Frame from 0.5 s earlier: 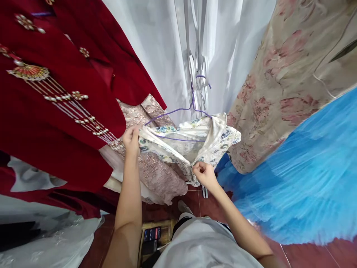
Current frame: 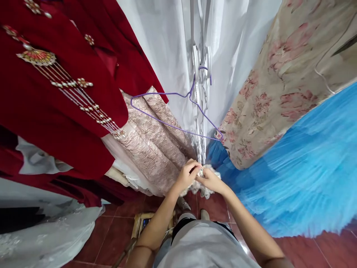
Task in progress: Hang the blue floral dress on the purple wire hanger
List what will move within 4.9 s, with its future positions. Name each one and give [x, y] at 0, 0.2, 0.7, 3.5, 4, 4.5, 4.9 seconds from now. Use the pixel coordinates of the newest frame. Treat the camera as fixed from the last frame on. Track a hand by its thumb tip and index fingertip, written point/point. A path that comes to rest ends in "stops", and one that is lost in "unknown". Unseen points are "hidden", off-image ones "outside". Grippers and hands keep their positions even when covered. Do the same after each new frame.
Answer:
blue floral dress: [205, 181] [209, 199] [221, 167] [196, 147] [193, 146] [198, 145] [202, 143]
left hand: [200, 168]/[201, 169] [211, 185]/[212, 176] unknown
right hand: [194, 177]/[195, 178] [212, 179]/[211, 185] [227, 125]/[227, 127] [208, 166]/[206, 164] [193, 144]/[194, 148] [198, 159]/[200, 167] [201, 117]/[201, 126]

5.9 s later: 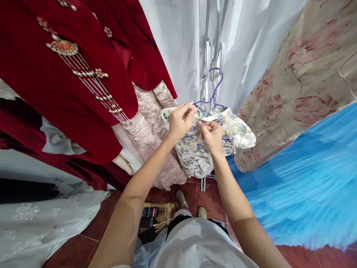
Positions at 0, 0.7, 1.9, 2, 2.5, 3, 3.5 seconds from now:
blue floral dress: [201, 145] [192, 140] [220, 165] [220, 164] [198, 154] [197, 152] [193, 140]
purple wire hanger: [212, 106] [212, 106] [214, 117] [214, 116] [210, 104] stops
right hand: [199, 121]/[200, 128] [194, 152]/[196, 157] [258, 146]/[255, 148] [256, 140]/[253, 141] [225, 133]/[221, 133] [222, 136]/[217, 135] [222, 142]/[218, 143]

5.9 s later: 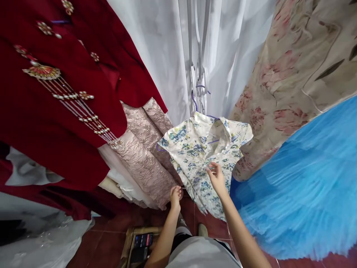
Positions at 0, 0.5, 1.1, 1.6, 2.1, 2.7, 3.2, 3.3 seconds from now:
blue floral dress: [204, 156] [199, 147] [198, 151] [200, 154] [205, 159] [203, 160] [196, 157] [196, 156]
left hand: [181, 181]/[181, 186] [196, 171]/[195, 164] [194, 175]/[197, 176] [196, 181]/[199, 183] [200, 180]/[203, 179] [187, 117]/[190, 119] [157, 143]/[158, 147] [154, 146]/[156, 151]
right hand: [208, 168]/[210, 165] [195, 164]/[195, 169] [195, 175]/[200, 181] [197, 177]/[199, 186] [201, 129]/[200, 140] [194, 145]/[197, 154] [194, 166]/[193, 173] [196, 165]/[196, 172]

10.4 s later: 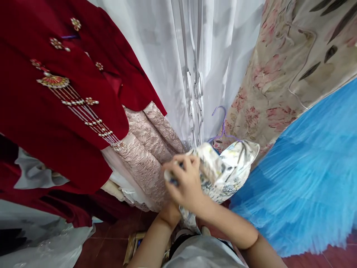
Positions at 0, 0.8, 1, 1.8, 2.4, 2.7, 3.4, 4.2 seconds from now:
blue floral dress: [215, 175] [197, 157] [193, 155] [194, 151] [194, 157] [197, 152] [187, 147] [194, 193]
purple wire hanger: [223, 138] [203, 126] [195, 122] stops
right hand: [168, 176]/[161, 169] [165, 160]/[159, 158] [200, 160]/[202, 160] [195, 163]/[199, 169] [195, 135]/[195, 144] [198, 125]/[197, 135] [193, 149]/[196, 158] [203, 177]/[204, 184]

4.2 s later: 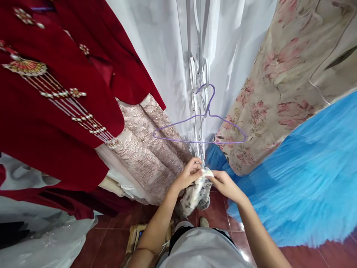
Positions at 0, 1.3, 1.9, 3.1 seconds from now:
blue floral dress: [196, 194] [177, 165] [177, 154] [183, 166]
left hand: [204, 173]/[205, 167] [174, 136]/[173, 137] [187, 126]/[184, 127] [195, 127]/[193, 122]
right hand: [205, 177]/[207, 184] [202, 146]/[198, 149] [200, 148]/[201, 154] [196, 153]/[194, 155]

